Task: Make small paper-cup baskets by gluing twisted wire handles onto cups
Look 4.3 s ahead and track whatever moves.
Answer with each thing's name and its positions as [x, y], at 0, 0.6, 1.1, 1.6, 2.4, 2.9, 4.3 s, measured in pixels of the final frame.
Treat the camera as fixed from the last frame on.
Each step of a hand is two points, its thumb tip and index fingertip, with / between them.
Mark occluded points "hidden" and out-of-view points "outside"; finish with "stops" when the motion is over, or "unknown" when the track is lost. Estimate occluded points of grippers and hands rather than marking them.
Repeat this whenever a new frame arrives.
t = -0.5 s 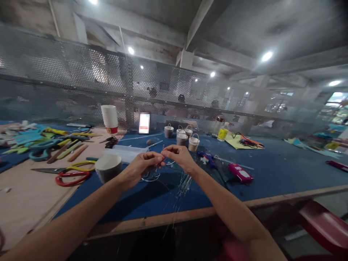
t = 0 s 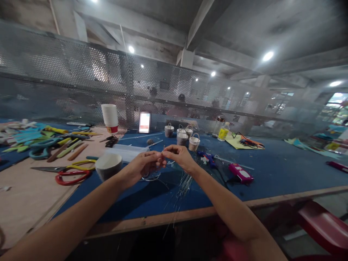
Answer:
left hand: [163, 154]/[165, 158] [164, 158]/[165, 160] [161, 151]/[163, 148] [162, 155]/[162, 156] stops
right hand: [164, 154]/[163, 153] [164, 152]/[163, 151] [163, 155]/[161, 154] [160, 163]/[158, 163] stops

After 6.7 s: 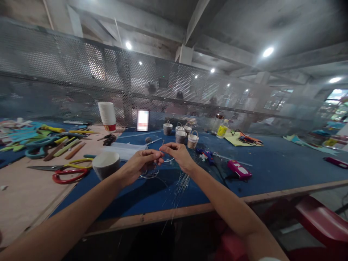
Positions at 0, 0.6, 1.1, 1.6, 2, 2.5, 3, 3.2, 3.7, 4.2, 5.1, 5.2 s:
left hand: [162, 154]/[163, 156] [160, 153]/[161, 154] [161, 153]/[161, 153] [161, 153]/[162, 152] [161, 153]/[162, 153] [160, 155]/[162, 154] [157, 150]/[157, 151] [157, 149]/[157, 150] [156, 154]/[158, 152] [159, 154]/[160, 154] [158, 150]/[157, 151] [158, 150]/[156, 151]

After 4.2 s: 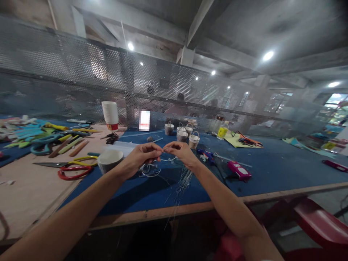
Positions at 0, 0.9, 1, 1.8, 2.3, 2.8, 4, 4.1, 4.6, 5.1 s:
thin white twisted wire: [162, 154] [160, 152] [160, 152] [157, 159] [157, 160] [158, 159] [157, 162] stops
left hand: [162, 152]/[163, 152] [161, 149]/[160, 150] [161, 149]/[159, 150] [160, 147]/[164, 146] [161, 150]/[159, 153] [160, 149]/[160, 150] [160, 153]/[159, 156] [158, 155]/[159, 156] [158, 157]/[154, 160] [159, 156]/[154, 161]
right hand: [165, 149]/[164, 149] [162, 147]/[162, 148] [162, 147]/[161, 147] [161, 156]/[160, 157] [160, 159]/[158, 160] [159, 158]/[156, 160] [158, 160]/[157, 162] [158, 161]/[156, 164] [155, 164]/[154, 167] [156, 163]/[154, 166]

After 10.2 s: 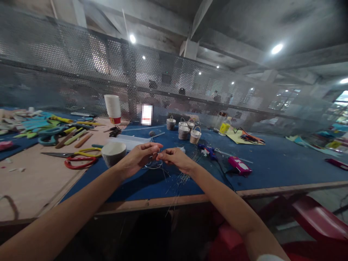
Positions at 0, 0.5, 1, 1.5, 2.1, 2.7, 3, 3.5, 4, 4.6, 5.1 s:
thin white twisted wire: [157, 157] [157, 158] [157, 158] [162, 153] [162, 152] [163, 152] [163, 151] [162, 152] [162, 152] [159, 156] [158, 156]
left hand: [160, 148]/[160, 149] [161, 152]/[158, 156] [162, 152]/[158, 157] [164, 156]/[164, 157] [163, 152]/[161, 155] [163, 153]/[165, 154] [163, 153]/[163, 154] [163, 153]/[164, 155] [163, 154]/[163, 156] [160, 149]/[163, 149] [161, 150]/[158, 153]
right hand: [159, 156]/[158, 161] [158, 156]/[157, 161] [156, 159]/[156, 163] [164, 146]/[162, 150] [166, 143]/[159, 148] [164, 147]/[164, 147] [163, 147]/[163, 147] [164, 148]/[161, 148] [163, 148]/[159, 150] [160, 155]/[157, 158] [159, 155]/[155, 159]

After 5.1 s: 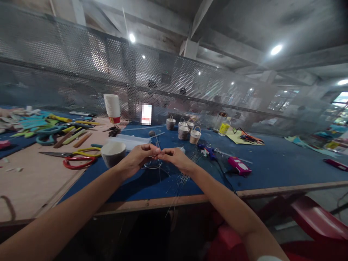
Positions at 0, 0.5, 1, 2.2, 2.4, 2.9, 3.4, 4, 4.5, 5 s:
right hand: [159, 156]/[155, 159] [159, 155]/[155, 158] [159, 155]/[156, 160] [158, 156]/[156, 162] [159, 154]/[161, 164] [159, 156]/[158, 160] stops

